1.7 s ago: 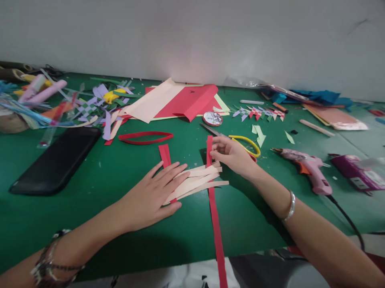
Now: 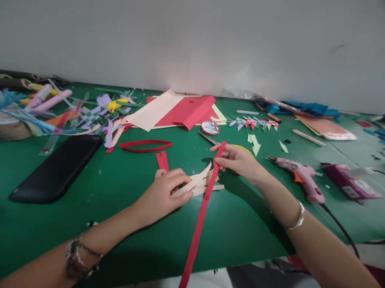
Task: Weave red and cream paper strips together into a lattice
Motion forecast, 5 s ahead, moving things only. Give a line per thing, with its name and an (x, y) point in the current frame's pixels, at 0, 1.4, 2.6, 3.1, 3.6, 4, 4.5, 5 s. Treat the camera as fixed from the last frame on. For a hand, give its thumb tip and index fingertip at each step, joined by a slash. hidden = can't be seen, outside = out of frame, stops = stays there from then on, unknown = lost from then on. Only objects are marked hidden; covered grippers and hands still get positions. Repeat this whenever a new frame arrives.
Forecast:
red paper strip: (202, 214) (207, 220) (197, 224) (199, 223) (203, 222) (200, 219) (209, 220) (213, 220)
bunch of cream paper strips: (196, 184) (201, 187) (202, 186) stops
left hand: (191, 191)/(190, 192) (205, 185)/(201, 181) (194, 178)/(196, 182) (193, 176)/(200, 177) (198, 174)/(206, 171) (194, 177)/(204, 170) (192, 177)/(203, 168) (195, 177)/(200, 175)
right hand: (214, 161)/(210, 153) (216, 172)/(214, 177) (221, 172)/(219, 173) (219, 171)/(216, 166) (217, 170)/(214, 162) (217, 168)/(214, 161) (214, 166)/(217, 164) (218, 173)/(220, 169)

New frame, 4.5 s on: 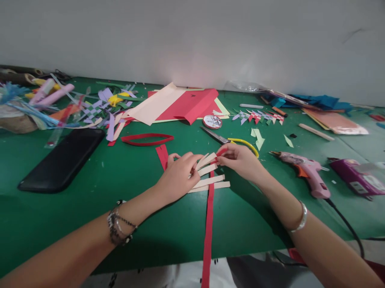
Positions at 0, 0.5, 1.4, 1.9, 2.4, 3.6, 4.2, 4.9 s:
red paper strip: (210, 212) (214, 213) (229, 211) (228, 214) (215, 213) (210, 213) (226, 211) (225, 212)
left hand: (193, 170)/(204, 162) (196, 170)/(201, 168) (198, 168)/(198, 174) (197, 171)/(197, 173) (198, 170)/(199, 172) (197, 171)/(197, 174) stops
right hand: (216, 159)/(219, 157) (220, 166)/(221, 163) (211, 156)/(215, 159) (207, 155)/(210, 155) (200, 151)/(205, 150) (229, 175)/(223, 163) (213, 146)/(194, 129) (239, 244)/(225, 233)

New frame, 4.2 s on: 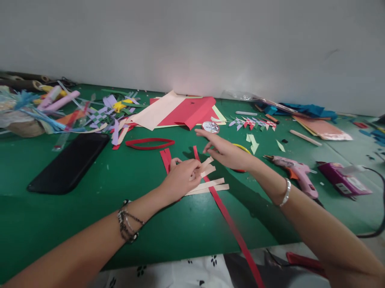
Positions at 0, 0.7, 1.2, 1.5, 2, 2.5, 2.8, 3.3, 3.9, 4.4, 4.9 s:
red paper strip: (224, 210) (223, 212) (213, 182) (211, 182) (208, 184) (209, 181) (209, 182) (211, 182) (209, 182) (212, 179) (215, 178)
bunch of cream paper strips: (202, 178) (203, 179) (201, 181) (201, 183) (197, 184) (197, 182) (197, 182) stops
left hand: (197, 174)/(197, 177) (196, 175)/(195, 178) (198, 173)/(197, 176) (200, 171)/(198, 175) (201, 171)/(201, 173) (200, 168)/(201, 171) (198, 168)/(200, 168) (197, 169)/(197, 168) (199, 172)/(199, 169) (197, 172)/(198, 170) (197, 172)/(196, 174)
right hand: (211, 150)/(194, 135) (236, 240)/(224, 231) (213, 169)/(213, 175) (208, 170)/(208, 173) (204, 170)/(203, 172) (207, 170)/(206, 173) (207, 171)/(207, 174) (208, 172)/(209, 174) (206, 172)/(208, 175) (212, 171)/(212, 171) (214, 171)/(216, 170)

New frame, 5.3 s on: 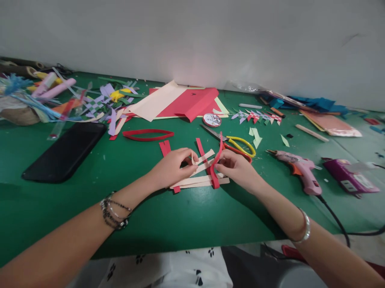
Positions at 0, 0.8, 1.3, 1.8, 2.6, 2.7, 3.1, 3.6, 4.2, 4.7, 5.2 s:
red paper strip: (214, 174) (208, 173) (207, 172) (204, 171) (197, 166) (197, 166) (199, 163) (198, 164) (200, 165) (200, 165) (202, 167)
folded red paper strip: (165, 149) (165, 149) (166, 148) (171, 151) (171, 151) (171, 151) (173, 159) (174, 161) (175, 158) stops
bunch of cream paper strips: (199, 173) (198, 176) (195, 175) (193, 175) (191, 174) (191, 173) (190, 174) (189, 175) (190, 172) stops
left hand: (197, 167)/(194, 169) (196, 175)/(203, 175) (189, 186)/(196, 167) (181, 194)/(195, 174) (181, 194)/(195, 174) (181, 193)/(195, 174) (175, 191)/(179, 169) (176, 191)/(179, 180) (174, 188)/(180, 186) (175, 187)/(179, 179) (173, 176)/(177, 167)
right hand: (213, 167)/(214, 166) (215, 183)/(206, 170) (214, 192)/(211, 177) (207, 190)/(202, 187) (205, 186)/(199, 183) (205, 186)/(200, 182) (208, 185)/(203, 183) (204, 187)/(202, 184) (211, 184)/(204, 180) (206, 182)/(199, 178) (203, 151)/(192, 156)

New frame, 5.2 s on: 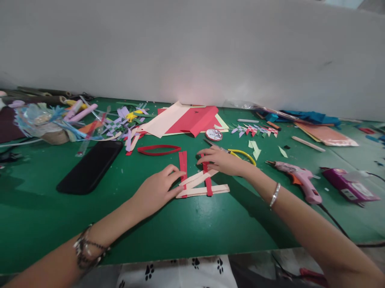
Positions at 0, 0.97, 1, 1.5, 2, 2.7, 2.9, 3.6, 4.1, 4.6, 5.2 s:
folded red paper strip: (183, 170) (184, 162) (183, 162) (183, 161) (182, 161) (181, 167) (181, 167) (188, 167) (191, 168) (194, 169) (187, 168)
left hand: (183, 187)/(185, 179) (189, 193)/(195, 175) (189, 194)/(195, 175) (190, 198)/(195, 175) (189, 195)/(194, 175) (177, 196)/(180, 193) (179, 194)/(179, 193) (181, 188)/(178, 188) (180, 188)/(178, 189) (179, 187)/(178, 187) (179, 172)/(181, 172)
right hand: (207, 163)/(197, 168) (208, 181)/(203, 176) (208, 181)/(203, 176) (209, 173)/(217, 183) (212, 174)/(216, 183) (207, 182)/(211, 189) (207, 181)/(213, 191) (208, 182)/(213, 192) (210, 182)/(213, 192) (212, 188)/(219, 197) (190, 170)/(185, 167)

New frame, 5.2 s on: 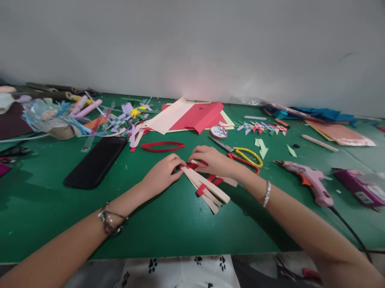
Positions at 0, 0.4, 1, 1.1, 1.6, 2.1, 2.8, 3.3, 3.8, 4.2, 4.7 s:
red paper strip: (212, 184) (211, 181) (211, 180) (211, 181) (203, 192) (205, 201) (217, 182) (215, 181) (216, 183) (215, 184) (213, 187)
folded red paper strip: (191, 166) (192, 165) (190, 163) (190, 163) (203, 158) (204, 160) (191, 163) (193, 154) (194, 159) (198, 159) (201, 160)
bunch of cream paper strips: (205, 185) (204, 185) (204, 185) (204, 185) (198, 187) (201, 195) (207, 187) (206, 187) (218, 188) (218, 188) (214, 188)
left hand: (184, 169)/(185, 169) (182, 167)/(185, 162) (183, 166)/(185, 165) (183, 167)/(184, 166) (182, 168)/(186, 163) (184, 174)/(187, 170) (184, 187)/(179, 185) (196, 188)/(200, 165) (222, 206)/(224, 178) (219, 205)/(221, 179) (214, 202)/(215, 176)
right hand: (194, 168)/(189, 165) (193, 166)/(191, 166) (194, 162)/(189, 164) (193, 164)/(189, 165) (198, 180)/(202, 176) (201, 182)/(206, 185) (224, 178)/(219, 173) (222, 175)/(218, 173) (224, 172)/(221, 169) (228, 175)/(225, 175) (230, 177)/(228, 177)

